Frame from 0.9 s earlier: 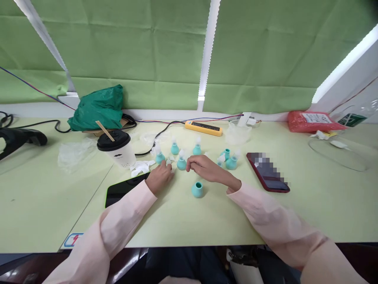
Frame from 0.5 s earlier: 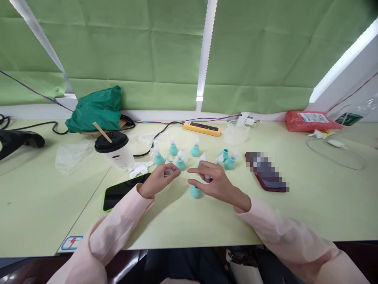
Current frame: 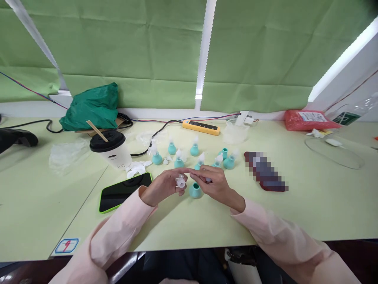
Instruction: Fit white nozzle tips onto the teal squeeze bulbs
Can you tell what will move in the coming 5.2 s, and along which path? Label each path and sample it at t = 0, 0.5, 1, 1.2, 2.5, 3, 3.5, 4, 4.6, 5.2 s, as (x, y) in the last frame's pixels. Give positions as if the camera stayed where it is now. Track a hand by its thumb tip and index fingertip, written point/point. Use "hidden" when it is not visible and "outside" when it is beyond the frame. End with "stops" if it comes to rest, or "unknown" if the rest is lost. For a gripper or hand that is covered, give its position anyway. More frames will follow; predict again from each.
teal squeeze bulb: (196, 191) (196, 191) (196, 191) (196, 191) (196, 191) (196, 191) (196, 191) (186, 189) (183, 189) (182, 186)
clear plastic connector tube: (180, 182) (188, 180) (188, 181) (188, 181) (185, 176) (185, 176) (203, 174) (203, 183) (198, 188) (196, 182)
white nozzle tip: (209, 180) (211, 181) (210, 185) (210, 188) (209, 170) (208, 166) (220, 174) (222, 182) (218, 182) (214, 183)
left hand: (183, 174)/(191, 173) (188, 186)/(187, 172) (189, 186)/(187, 175) (188, 186)/(186, 176) (185, 178)/(185, 163) (189, 183)/(190, 172) (200, 199)/(197, 178) (193, 194)/(194, 186) (196, 196)/(195, 189) (193, 191)/(192, 182)
right hand: (194, 176)/(187, 173) (196, 177)/(191, 173) (195, 181)/(190, 175) (196, 183)/(189, 175) (207, 175)/(201, 164) (207, 169)/(200, 163) (204, 179)/(202, 176) (209, 186)/(204, 179) (206, 194)/(197, 186) (202, 187)/(198, 177)

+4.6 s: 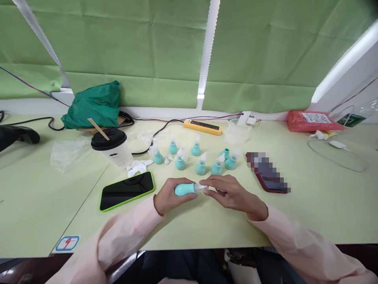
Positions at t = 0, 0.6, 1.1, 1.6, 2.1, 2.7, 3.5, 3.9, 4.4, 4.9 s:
teal squeeze bulb: (184, 189) (183, 186) (184, 189) (183, 191) (184, 193) (183, 197) (186, 194) (220, 133) (216, 144) (218, 141)
clear plastic connector tube: (200, 188) (198, 182) (198, 185) (195, 186) (195, 186) (196, 189) (197, 185) (223, 124) (218, 136) (219, 136)
white nozzle tip: (220, 183) (216, 183) (209, 173) (201, 183) (201, 182) (205, 185) (206, 180) (225, 117) (220, 129) (221, 132)
left hand: (197, 197)/(196, 189) (195, 191)/(193, 182) (198, 193)/(196, 192) (198, 191)/(196, 194) (197, 192)/(196, 192) (197, 194)/(196, 201) (195, 189)/(202, 188) (166, 157)/(173, 154) (171, 156)/(175, 160) (172, 155)/(172, 157)
right hand: (208, 194)/(198, 186) (203, 187)/(199, 177) (212, 171)/(211, 168) (205, 179)/(211, 181) (203, 180)/(207, 180) (203, 191)/(201, 184) (207, 181)/(205, 174) (222, 120)/(225, 120) (216, 133)/(219, 126) (188, 151)/(185, 149)

